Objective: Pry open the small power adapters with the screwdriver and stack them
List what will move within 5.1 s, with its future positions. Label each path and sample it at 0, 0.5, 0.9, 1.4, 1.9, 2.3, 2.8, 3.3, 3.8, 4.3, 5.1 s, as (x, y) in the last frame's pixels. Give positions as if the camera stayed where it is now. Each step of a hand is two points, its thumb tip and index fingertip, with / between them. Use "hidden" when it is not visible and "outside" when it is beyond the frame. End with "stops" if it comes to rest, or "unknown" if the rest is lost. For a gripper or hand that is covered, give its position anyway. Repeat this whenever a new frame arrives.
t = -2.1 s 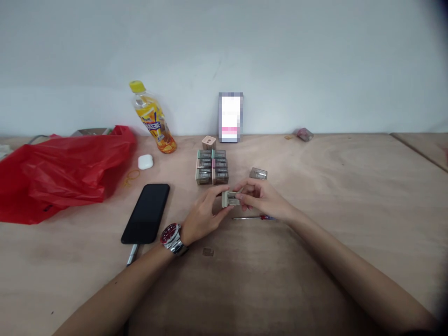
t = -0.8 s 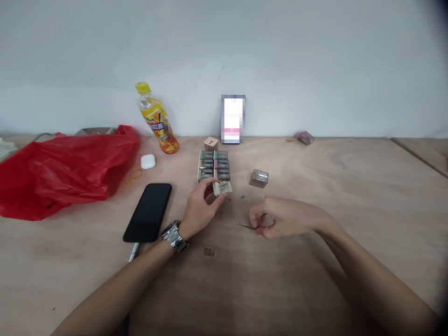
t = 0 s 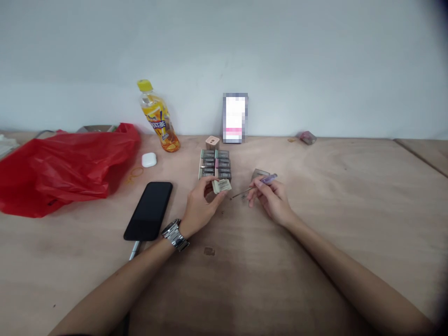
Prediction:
small pale green adapter-like block: (222, 186) (222, 186) (223, 186) (225, 189) (229, 194) stops
purple and red screwdriver: (255, 187) (253, 188) (253, 188) (265, 183) (260, 180) (258, 181) (258, 181) (258, 181) (257, 183) (247, 185) (245, 181)
left hand: (226, 193)/(220, 179) (226, 193)/(220, 180) (226, 194)/(221, 180) (228, 197)/(223, 182) (230, 201)/(229, 186) stops
right hand: (258, 181)/(253, 187) (253, 183)/(250, 189) (252, 183)/(250, 189) (265, 176)/(263, 184) (261, 176)/(256, 182) (260, 176)/(255, 184) (259, 177)/(254, 184) (259, 176)/(255, 183) (257, 179)/(253, 186) (241, 186)/(241, 191) (243, 179)/(247, 168)

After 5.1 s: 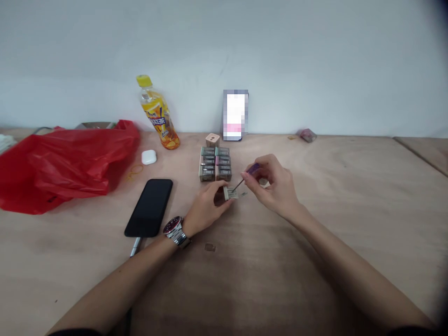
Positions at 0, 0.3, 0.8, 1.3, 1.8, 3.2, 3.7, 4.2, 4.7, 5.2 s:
right hand: (244, 176)/(247, 165) (253, 173)/(243, 165) (251, 175)/(249, 179) (249, 178)/(252, 178) (251, 179)/(256, 180) (251, 172)/(261, 185) (255, 176)/(254, 179) (253, 176)/(255, 177) (254, 177)/(254, 175) (248, 175)/(262, 183)

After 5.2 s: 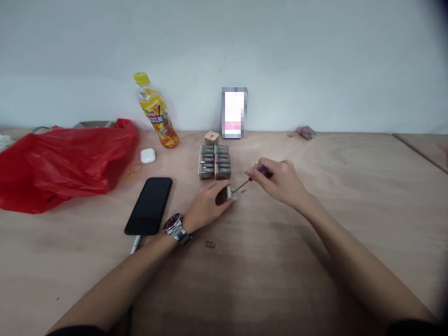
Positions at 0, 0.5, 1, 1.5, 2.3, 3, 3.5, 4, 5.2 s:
purple and red screwdriver: (251, 178) (252, 178) (252, 177) (252, 177) (253, 178) (260, 174) (259, 176) (255, 178) (249, 184)
tiny metal blade: (244, 191) (244, 191) (244, 191) (244, 191) (244, 191) (244, 191) (243, 191) (235, 193) hidden
left hand: (232, 200)/(234, 184) (232, 200)/(234, 184) (232, 200)/(234, 184) (233, 200)/(234, 185) (232, 200)/(235, 183) (229, 196)/(230, 178) (230, 197)/(234, 182) (233, 202)/(236, 193) (234, 205)/(237, 199)
right hand: (247, 172)/(261, 180) (248, 169)/(259, 179) (249, 169)/(261, 179) (250, 169)/(263, 177) (236, 187)/(233, 194) (245, 183)/(246, 189) (243, 186)/(243, 191) (237, 190)/(236, 195) (234, 197)/(235, 204)

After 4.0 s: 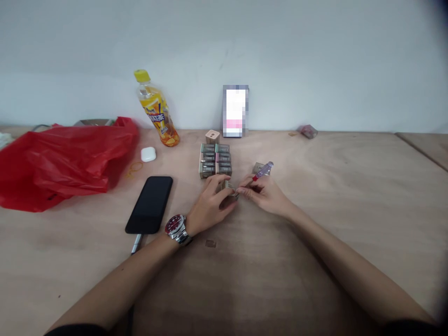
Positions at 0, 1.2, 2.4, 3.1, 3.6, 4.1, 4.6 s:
purple and red screwdriver: (256, 177) (250, 184) (239, 176) (238, 183) stops
left hand: (234, 201)/(237, 193) (235, 204)/(238, 198) (231, 197)/(235, 194) (230, 196)/(234, 192) (231, 196)/(234, 188) (228, 194)/(231, 190) (227, 191)/(231, 186)
right hand: (238, 190)/(237, 194) (235, 197)/(236, 204) (240, 183)/(253, 197) (243, 181)/(242, 183) (237, 186)/(236, 189) stops

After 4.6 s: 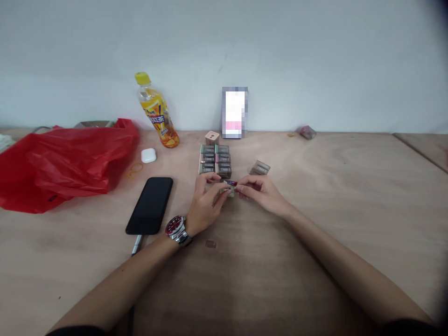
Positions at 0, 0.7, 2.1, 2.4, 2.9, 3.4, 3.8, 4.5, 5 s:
purple and red screwdriver: (237, 185) (238, 185) (239, 184) (240, 183) (241, 185) (242, 186) (243, 185) (250, 170) (264, 167)
left hand: (227, 192)/(230, 186) (231, 198)/(234, 195) (227, 193)/(226, 182) (228, 196)/(230, 179) (229, 195)/(229, 178) (230, 197)/(232, 181) (231, 196)/(227, 178) stops
right hand: (237, 187)/(236, 192) (236, 191)/(233, 195) (237, 185)/(237, 187) (239, 181)/(241, 187) (238, 191)/(242, 198) (236, 192)/(243, 197) (246, 177)/(247, 185) (253, 181)/(251, 177) (255, 169)/(261, 169)

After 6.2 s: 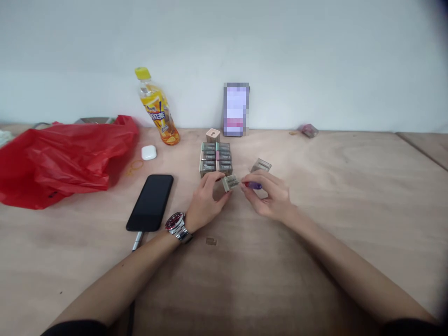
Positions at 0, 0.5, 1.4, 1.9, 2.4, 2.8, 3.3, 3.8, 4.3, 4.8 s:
purple and red screwdriver: (249, 185) (248, 201) (239, 111) (261, 107) (251, 207) (245, 215) (247, 216) (272, 192) (270, 187) (269, 188)
right hand: (245, 188)/(241, 185) (249, 199)/(237, 196) (234, 107)/(239, 116) (258, 104)/(254, 117) (242, 210)/(238, 208) (240, 217)/(230, 214) (241, 217)/(232, 215) (261, 193)/(257, 190) (262, 187)/(259, 187) (261, 188)/(258, 188)

